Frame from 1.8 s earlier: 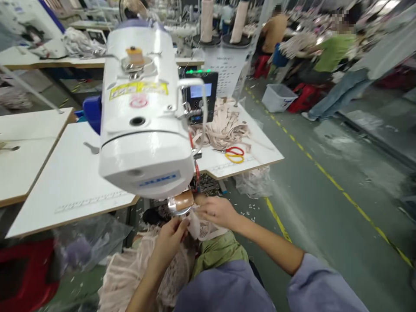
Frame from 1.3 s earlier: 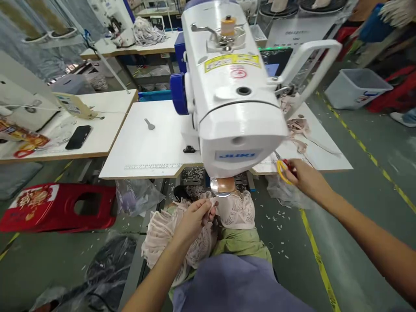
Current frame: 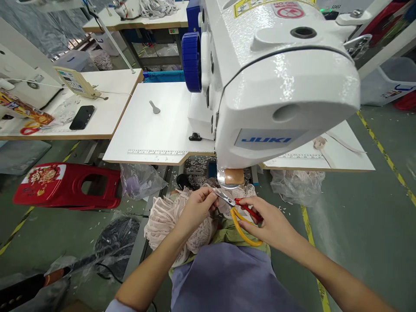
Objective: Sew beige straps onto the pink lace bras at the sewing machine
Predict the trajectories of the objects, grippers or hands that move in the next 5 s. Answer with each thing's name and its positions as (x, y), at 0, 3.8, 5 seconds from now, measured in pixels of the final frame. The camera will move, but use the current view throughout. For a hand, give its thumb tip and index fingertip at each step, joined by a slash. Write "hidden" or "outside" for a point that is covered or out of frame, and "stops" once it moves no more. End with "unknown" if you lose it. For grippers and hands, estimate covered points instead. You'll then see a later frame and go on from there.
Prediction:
red and yellow scissors: (240, 213) (291, 140) (291, 140)
pink lace bra: (231, 199) (233, 192) (234, 189)
left hand: (222, 191)/(217, 202) (224, 197)/(217, 170) (227, 201)/(223, 173)
right hand: (241, 218)/(236, 205) (238, 152)/(236, 152) (239, 183)/(245, 183)

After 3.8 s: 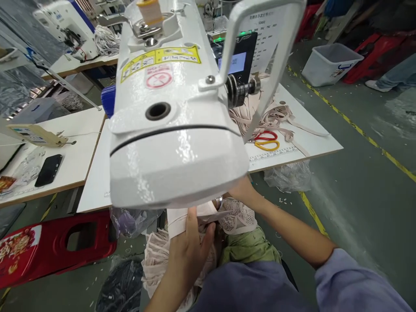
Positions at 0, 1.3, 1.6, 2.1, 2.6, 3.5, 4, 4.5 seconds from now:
pink lace bra: (218, 217) (219, 213) (226, 223) (255, 235) (245, 240) (244, 236) (251, 250) (239, 214)
left hand: (211, 223)/(197, 197) (216, 226)/(202, 200) (238, 247)/(225, 222) (247, 261)/(253, 229) (237, 252)/(244, 266) (235, 253)/(241, 266) unknown
right hand: (212, 172)/(211, 172) (220, 205)/(228, 202) (230, 216)/(227, 213) (256, 246)/(268, 257) (260, 254)/(256, 257) (255, 254)/(251, 258) (269, 239)/(250, 233) unknown

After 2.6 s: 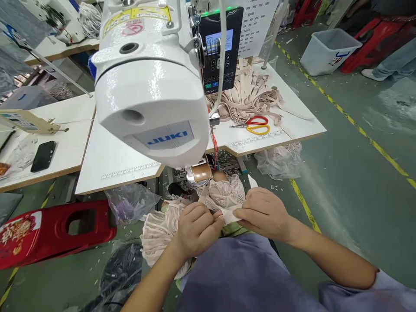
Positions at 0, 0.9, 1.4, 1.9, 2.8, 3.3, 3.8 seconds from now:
pink lace bra: (224, 199) (223, 196) (230, 209) (228, 192) (223, 179) stops
pink lace bra: hidden hidden hidden hidden (202, 249) (255, 224) (232, 213)
right hand: (238, 213)/(235, 217) (234, 213)/(231, 218) (247, 200)/(233, 200) unknown

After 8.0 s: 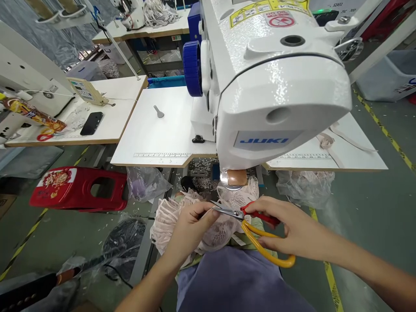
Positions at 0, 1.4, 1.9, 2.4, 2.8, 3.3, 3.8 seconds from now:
red and yellow scissors: (257, 227) (322, 155) (314, 151) stops
pink lace bra: (220, 231) hidden hidden hidden (230, 230) (258, 229) (261, 215)
beige strap: (239, 242) (239, 242) (239, 242) (239, 242) (239, 242) (275, 194) (272, 172)
right hand: (258, 237)/(243, 215) (330, 156)/(328, 176) (302, 126)/(300, 128) (327, 101)/(320, 111) (307, 311)/outside (291, 177)/(286, 177) (272, 162)/(262, 173)

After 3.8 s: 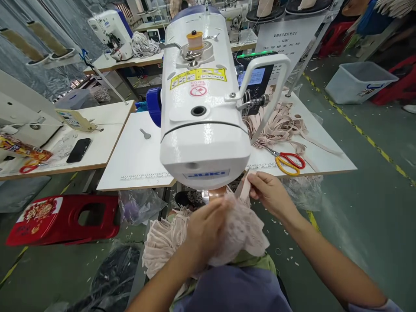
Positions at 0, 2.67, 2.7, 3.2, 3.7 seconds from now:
pink lace bra: (239, 232) (219, 219) (219, 220) (215, 221) (218, 215)
left hand: (227, 213)/(239, 203) (211, 204)/(218, 201) (209, 205)/(217, 201) (206, 206)/(212, 203) (212, 206)/(215, 202)

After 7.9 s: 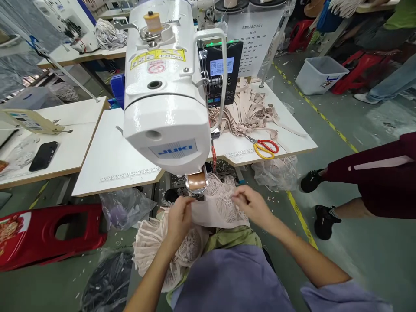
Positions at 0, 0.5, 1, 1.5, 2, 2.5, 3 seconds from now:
pink lace bra: (220, 211) (214, 232) (206, 238) (207, 240) (210, 237) (203, 239) (212, 225)
left hand: (188, 202)/(192, 201) (207, 215)/(206, 224) (198, 217)/(205, 217) (200, 221)/(202, 223) (200, 215)/(199, 218) (198, 212)/(200, 219) (197, 208)/(200, 211)
right hand: (234, 195)/(236, 195) (210, 220)/(210, 222) (212, 223)/(210, 226) (207, 230)/(206, 236) (203, 222)/(200, 228) (204, 223)/(202, 231) (208, 203)/(204, 207)

